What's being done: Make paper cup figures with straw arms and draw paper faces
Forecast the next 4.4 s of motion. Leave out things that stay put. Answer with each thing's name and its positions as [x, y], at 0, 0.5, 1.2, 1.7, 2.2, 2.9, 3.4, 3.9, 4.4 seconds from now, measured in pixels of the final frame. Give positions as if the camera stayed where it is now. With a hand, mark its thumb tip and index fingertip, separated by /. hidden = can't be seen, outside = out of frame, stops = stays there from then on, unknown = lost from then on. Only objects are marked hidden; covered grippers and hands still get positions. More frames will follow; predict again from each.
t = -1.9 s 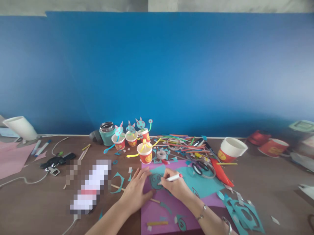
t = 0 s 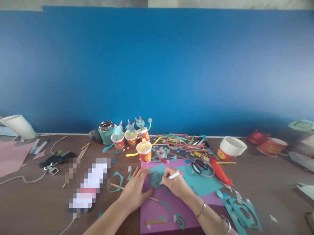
right hand: [164, 179]/[167, 180] [164, 177]/[167, 179] [163, 177]/[167, 180] [163, 177]/[167, 180] [162, 178]/[166, 180] [163, 168]/[167, 173] [163, 171]/[167, 174] stops

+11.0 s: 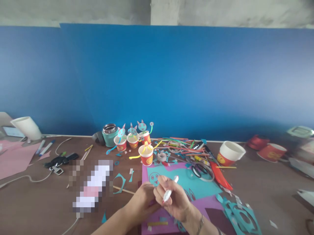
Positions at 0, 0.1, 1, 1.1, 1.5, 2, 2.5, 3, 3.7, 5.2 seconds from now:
white marker with red end: [171, 189] [171, 186] [168, 171] [169, 171] [169, 172] [169, 171] [172, 168] [168, 171] [169, 170] [167, 172]
right hand: [163, 183]/[169, 190] [164, 177]/[169, 186] [161, 169]/[165, 174] [161, 170]/[165, 174] [162, 171]/[165, 174] [161, 170]/[165, 174] [163, 165]/[168, 170] [160, 169]/[165, 173] [161, 168]/[166, 173] [159, 171]/[163, 174]

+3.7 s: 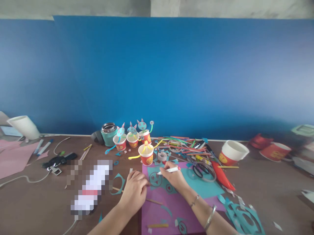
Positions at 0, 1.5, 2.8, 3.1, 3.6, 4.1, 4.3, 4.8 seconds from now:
white marker with red end: [170, 170] [167, 173] [165, 174] [166, 173] [174, 164] [189, 164] [192, 169] [193, 173]
left hand: [141, 184]/[151, 189] [142, 185]/[151, 188] [141, 185]/[150, 188] [141, 185]/[150, 187] [142, 184]/[151, 188] [143, 186]/[151, 188] [146, 187]/[155, 183] [148, 186]/[155, 184]
right hand: [161, 168]/[167, 173] [159, 171]/[163, 174] [156, 172]/[160, 176] [157, 172]/[161, 175] [167, 158]/[166, 164] [181, 158]/[179, 160] [185, 161]/[182, 166] [188, 166]/[185, 170]

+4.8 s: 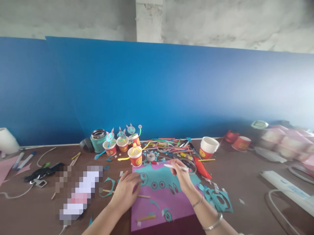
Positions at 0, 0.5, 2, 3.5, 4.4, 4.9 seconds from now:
white marker with red end: [177, 167] [169, 166] [158, 161] stops
black-handled scissors: [186, 166] [186, 166] [181, 165] [190, 209] [180, 203] [187, 194]
teal paper sheet with drawn faces: [168, 178] [168, 178] [169, 176] [162, 177] [160, 177] [160, 178]
left hand: [137, 184]/[144, 182] [145, 178]/[150, 174] [151, 166]/[154, 164] [159, 193]/[162, 195] [160, 196]/[163, 196] [159, 200]/[163, 198]
right hand: [172, 161]/[169, 166] [166, 164]/[166, 166] [182, 165]/[181, 161] [190, 204]/[188, 214] [174, 198]/[177, 213] [185, 197]/[190, 202]

